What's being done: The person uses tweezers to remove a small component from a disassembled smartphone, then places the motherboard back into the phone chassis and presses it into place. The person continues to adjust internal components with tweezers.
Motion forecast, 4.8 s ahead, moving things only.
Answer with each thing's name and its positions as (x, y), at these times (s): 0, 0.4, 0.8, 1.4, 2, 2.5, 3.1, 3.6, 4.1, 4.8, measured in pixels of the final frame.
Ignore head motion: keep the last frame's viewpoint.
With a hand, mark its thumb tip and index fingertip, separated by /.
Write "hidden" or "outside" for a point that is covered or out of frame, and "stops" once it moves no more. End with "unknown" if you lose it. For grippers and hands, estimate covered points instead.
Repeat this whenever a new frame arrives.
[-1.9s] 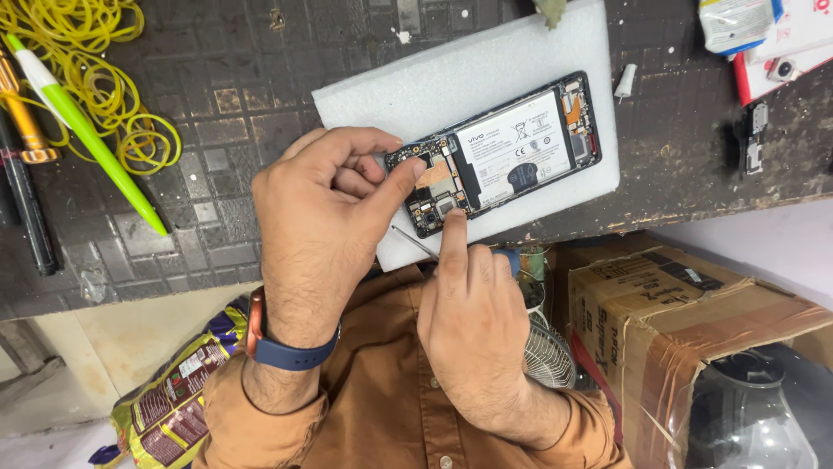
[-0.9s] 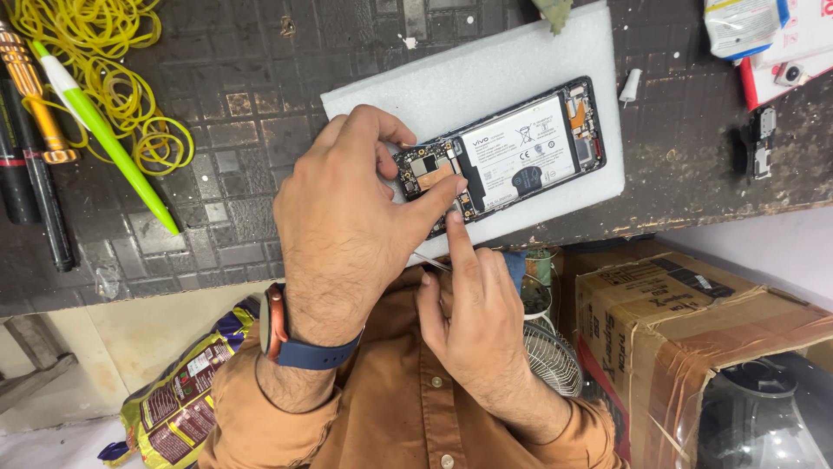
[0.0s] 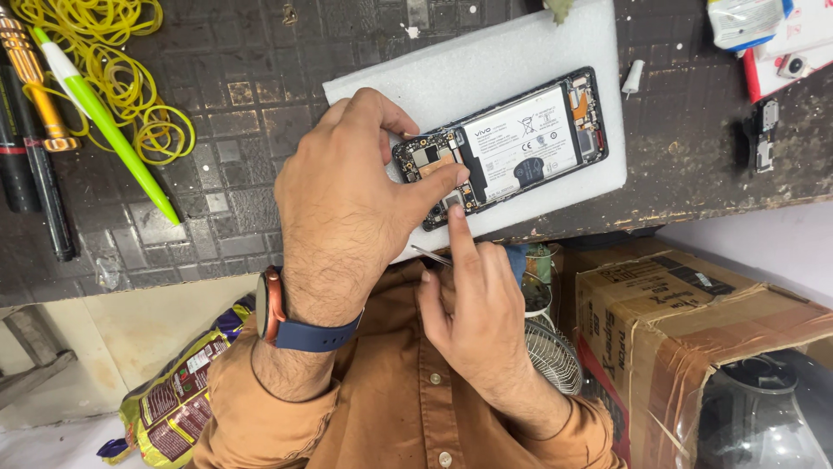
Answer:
opened smartphone: (502, 149) (502, 149) (507, 157) (528, 153) (527, 211) (540, 255) (541, 269) (542, 270) (553, 288) (549, 308)
metal tweezers: (436, 257) (557, 130) (514, 117) (584, 132) (658, 137) (683, 162) (699, 189) (708, 180) (721, 206) (724, 236)
left hand: (459, 173)/(398, 134) (461, 175)/(399, 135) (459, 176)/(403, 137) (508, 279)/(485, 133) (552, 295)/(570, 194) (575, 360)/(584, 227) (551, 368)/(585, 236) (563, 373)/(594, 248) (586, 408)/(616, 261) (549, 438)/(584, 285)
right hand: (436, 278)/(466, 214) (513, 224)/(564, 105) (511, 216)/(511, 100) (471, 224)/(597, 128) (560, 188)/(584, 132) (552, 215)/(578, 169) (605, 246)/(593, 169) (585, 231)/(590, 181) (608, 245)/(591, 192) (642, 280)/(605, 194)

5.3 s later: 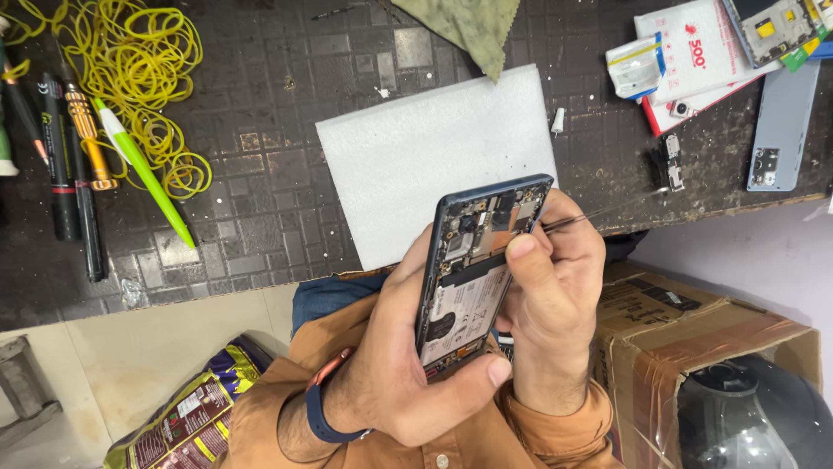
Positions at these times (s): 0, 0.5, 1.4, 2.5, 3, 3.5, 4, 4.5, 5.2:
opened smartphone: (476, 281) (478, 284) (414, 263) (429, 399) (432, 412) (428, 425) (447, 368) (466, 353) (477, 333)
metal tweezers: (579, 219) (570, 227) (494, 399) (509, 449) (518, 453) (517, 452) hidden hidden hidden
left hand: (495, 363)/(509, 242) (496, 368)/(514, 250) (373, 299)/(454, 230) (369, 422)/(369, 401) (368, 422)/(385, 409) (388, 438)/(398, 421) (395, 404)/(389, 411) (440, 408)/(435, 414) (449, 408)/(444, 406)
right hand: (521, 245)/(507, 209) (533, 247)/(514, 216) (440, 363)/(469, 313) (456, 379)/(472, 377) (460, 386)/(479, 383) (454, 398)/(479, 390) (465, 422)/(486, 401) (486, 429)/(503, 414) (497, 427)/(511, 403)

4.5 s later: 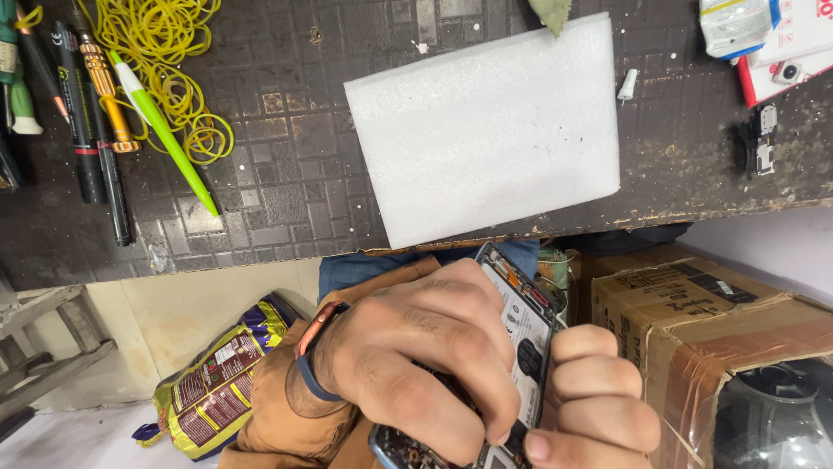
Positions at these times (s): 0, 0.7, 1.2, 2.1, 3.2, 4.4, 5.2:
opened smartphone: (501, 371) (516, 348) (445, 336) (455, 367) (513, 327) (498, 371) (480, 403)
left hand: (469, 451)/(462, 453) (479, 446)/(473, 442) (356, 414)/(372, 261) outside/(450, 290) (442, 361)/(479, 253) (396, 430)/(556, 299) (477, 390)/(472, 358)
right hand: (515, 452)/(537, 437) (529, 453)/(548, 428) (438, 386)/(492, 388) (525, 419)/(561, 447) (548, 400)/(540, 409) (526, 423)/(550, 439) (547, 433)/(586, 437)

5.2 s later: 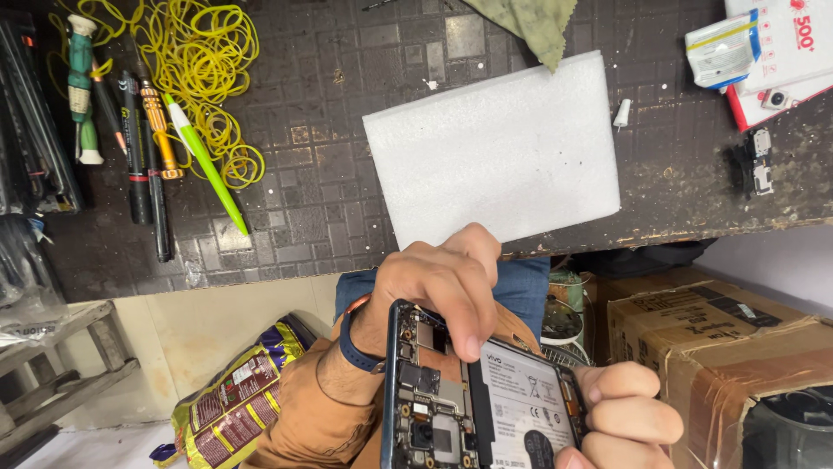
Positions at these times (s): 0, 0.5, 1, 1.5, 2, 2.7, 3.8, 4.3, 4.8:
opened smartphone: (482, 401) (471, 418) (462, 416) (441, 314) (455, 175) (458, 154) (457, 164) (456, 165) (456, 155)
metal tweezers: hidden hidden hidden (506, 429) (527, 280) (562, 212) (558, 214) (556, 222) (557, 226)
left hand: (474, 379)/(469, 350) (408, 437)/(430, 460) (387, 435)/(419, 466) (395, 326)/(435, 302) (461, 165)/(466, 155) (475, 126)/(475, 114) (472, 130)/(474, 126) stops
right hand: (548, 437)/(588, 443) (564, 398)/(595, 428) (542, 427)/(575, 432) (488, 346)/(528, 350) (499, 200)/(517, 185) (506, 167)/(518, 146) (503, 173)/(513, 150) (505, 174)/(515, 152) (508, 171)/(520, 149)

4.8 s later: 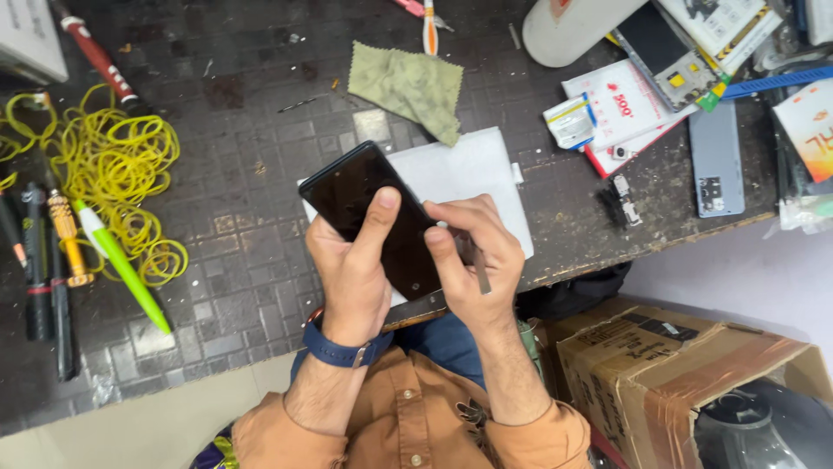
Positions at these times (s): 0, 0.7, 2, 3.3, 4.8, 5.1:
metal tweezers: (479, 267) (476, 264) (479, 269) (480, 271) (464, 259) (473, 270)
left hand: (386, 198)/(387, 196) (383, 197)/(382, 195) (385, 197)/(381, 192) (385, 196)/(384, 191) (391, 198)/(393, 190) (366, 201)/(384, 186)
right hand: (425, 229)/(430, 210) (424, 228)/(428, 211) (427, 230)/(431, 210) (428, 232)/(430, 212) (418, 239)/(433, 214) (415, 247)/(433, 225)

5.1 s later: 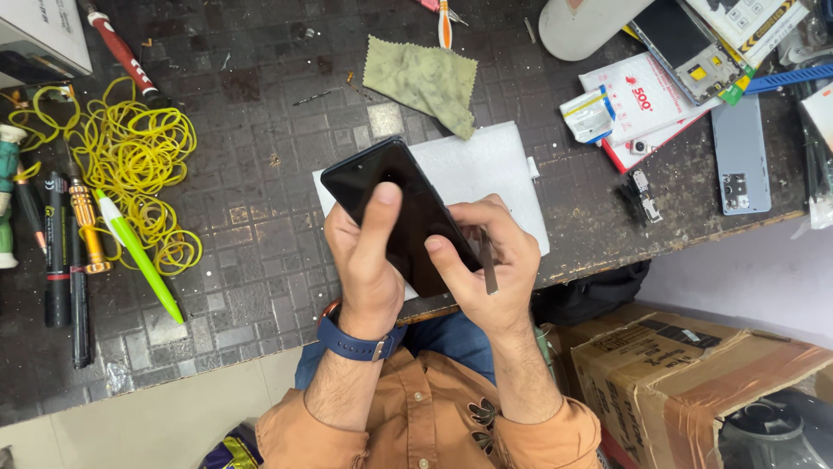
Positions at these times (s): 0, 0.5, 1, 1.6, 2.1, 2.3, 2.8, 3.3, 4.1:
opened smartphone: (401, 219) (443, 204) (444, 223) stops
metal tweezers: (488, 263) (457, 301) (447, 294) (466, 263) (469, 262) (468, 263) (468, 264) (470, 265) (475, 268)
left hand: (383, 190)/(401, 176) (274, 218)/(336, 151) (297, 218)/(300, 197) (298, 229)/(293, 224) (364, 245)/(350, 209) (374, 250)/(364, 219) (376, 250)/(365, 225) (380, 248)/(368, 233) (380, 253)/(367, 234)
right hand: (429, 239)/(448, 217) (456, 239)/(461, 232) (456, 256)/(443, 250) (452, 269)/(453, 229) (455, 269)/(460, 231) (456, 269)/(460, 234) (457, 267)/(461, 233) (456, 265)/(463, 234) (494, 262)/(481, 239)

